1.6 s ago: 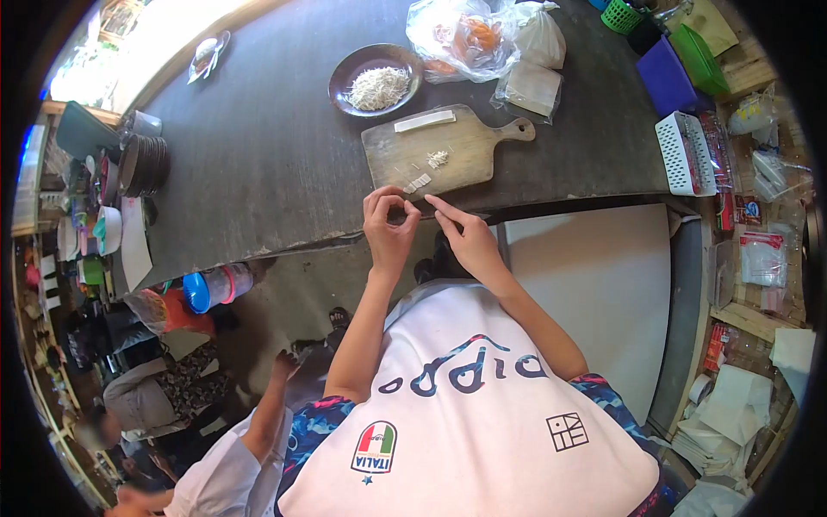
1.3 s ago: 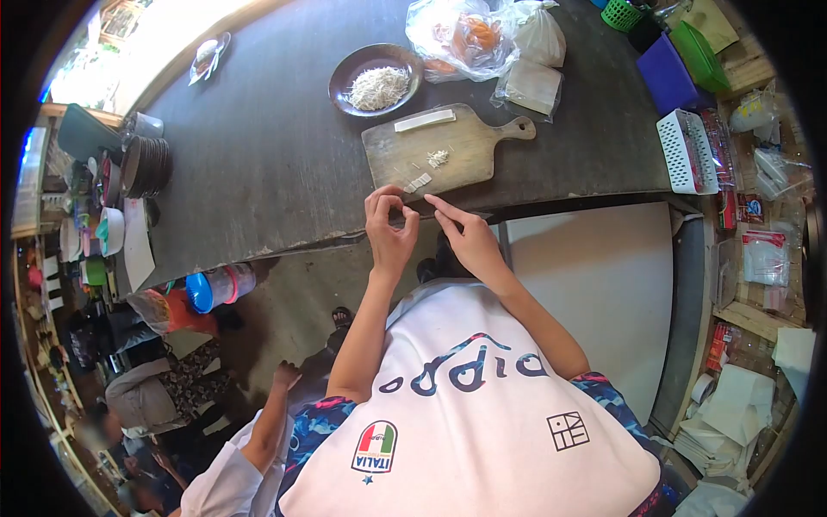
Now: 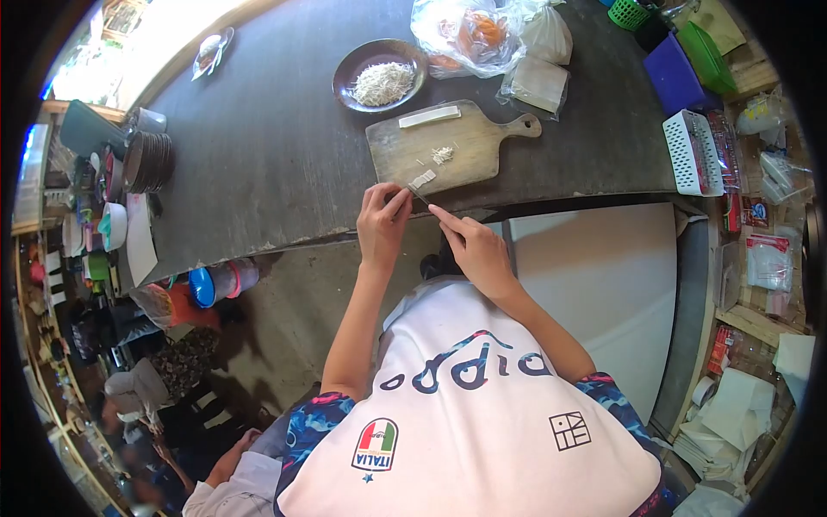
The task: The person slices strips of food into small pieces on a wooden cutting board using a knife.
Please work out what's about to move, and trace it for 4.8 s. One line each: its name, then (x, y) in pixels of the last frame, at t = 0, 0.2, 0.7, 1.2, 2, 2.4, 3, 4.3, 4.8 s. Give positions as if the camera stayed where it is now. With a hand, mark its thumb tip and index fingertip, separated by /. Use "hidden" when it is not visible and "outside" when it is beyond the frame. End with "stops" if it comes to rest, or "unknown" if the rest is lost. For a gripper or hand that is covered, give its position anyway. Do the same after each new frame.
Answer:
right hand: (442, 230)/(432, 207) (443, 233)/(432, 209) (449, 232)/(440, 207) (452, 226)/(445, 203) (454, 227)/(442, 203) (451, 219)/(443, 198) (450, 217)/(441, 196) (449, 222)/(439, 202) (443, 208)/(433, 185)

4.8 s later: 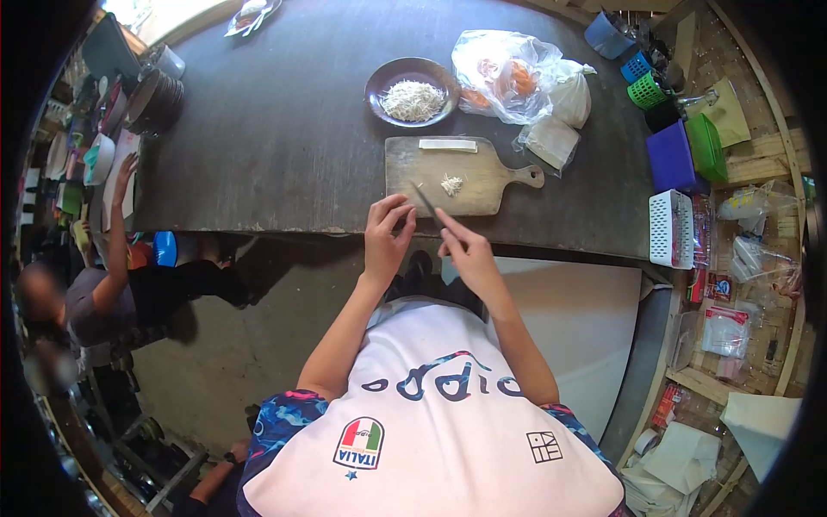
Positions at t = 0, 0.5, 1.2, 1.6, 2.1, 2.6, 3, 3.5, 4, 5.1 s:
kitchen knife: (428, 203) (455, 204) (474, 202) (475, 198) (458, 204) (446, 207) stops
pale food strip: hidden hidden (458, 147) (450, 148) (420, 193) (420, 201) stops
left hand: (413, 215)/(409, 206) (432, 174)/(432, 161) (447, 152)/(446, 144) (446, 151)/(446, 144) (421, 205)/(425, 183) (416, 218)/(434, 199) stops
right hand: (444, 233)/(440, 210) (466, 236)/(465, 213) (480, 233)/(480, 211) (482, 228)/(482, 205) (464, 238)/(467, 208) (458, 246)/(455, 218) (458, 250)/(454, 222) (459, 254)/(455, 224) stops

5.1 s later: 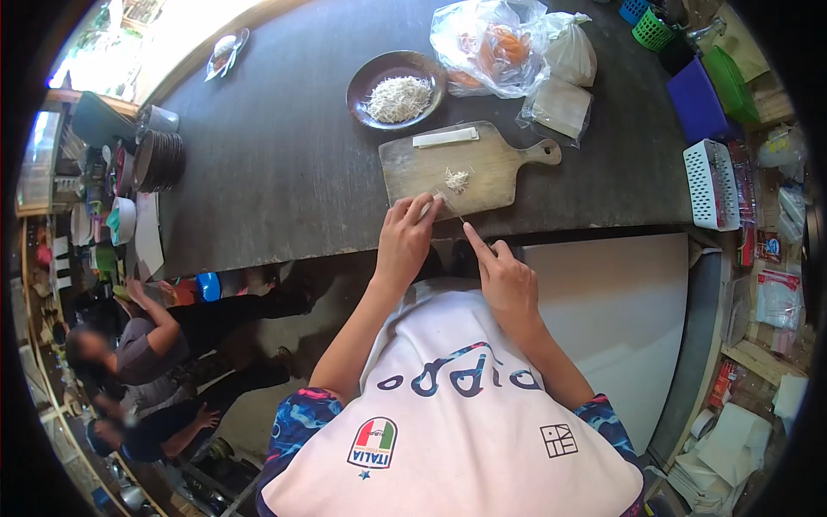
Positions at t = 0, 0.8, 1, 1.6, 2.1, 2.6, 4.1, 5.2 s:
kitchen knife: (457, 213) (447, 203) (451, 208) (452, 210) (448, 207) (449, 209) (447, 210) (438, 202)
right hand: (480, 261)/(466, 225) (467, 242)/(453, 208) (472, 251)/(459, 217) (472, 254)/(459, 219) (469, 252)/(457, 218) (471, 254)/(457, 218) (471, 252)/(456, 220) (461, 242)/(448, 209)

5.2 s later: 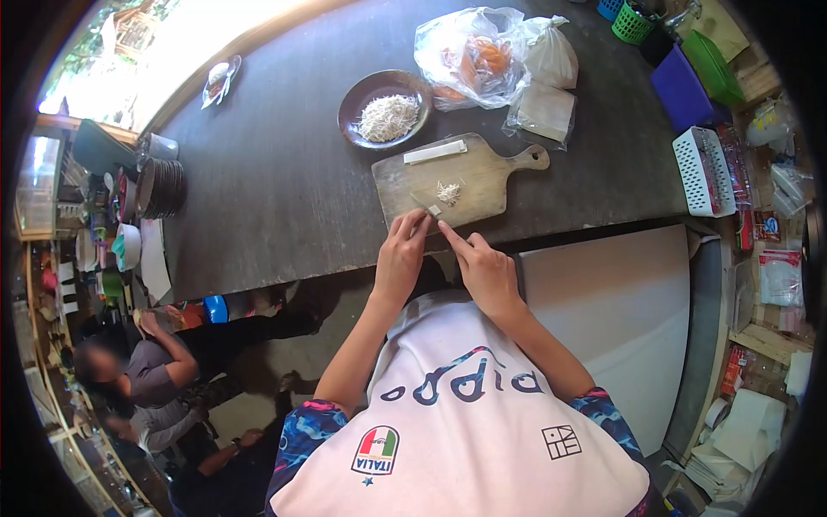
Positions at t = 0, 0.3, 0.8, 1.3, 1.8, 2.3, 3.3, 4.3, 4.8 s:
right hand: (456, 253)/(441, 222) (459, 258)/(443, 228) (455, 253)/(439, 223) (455, 254)/(439, 224) (460, 261)/(444, 230) (466, 268)/(450, 236) (456, 254)/(438, 225) (461, 263)/(443, 234) (453, 258)/(437, 228)

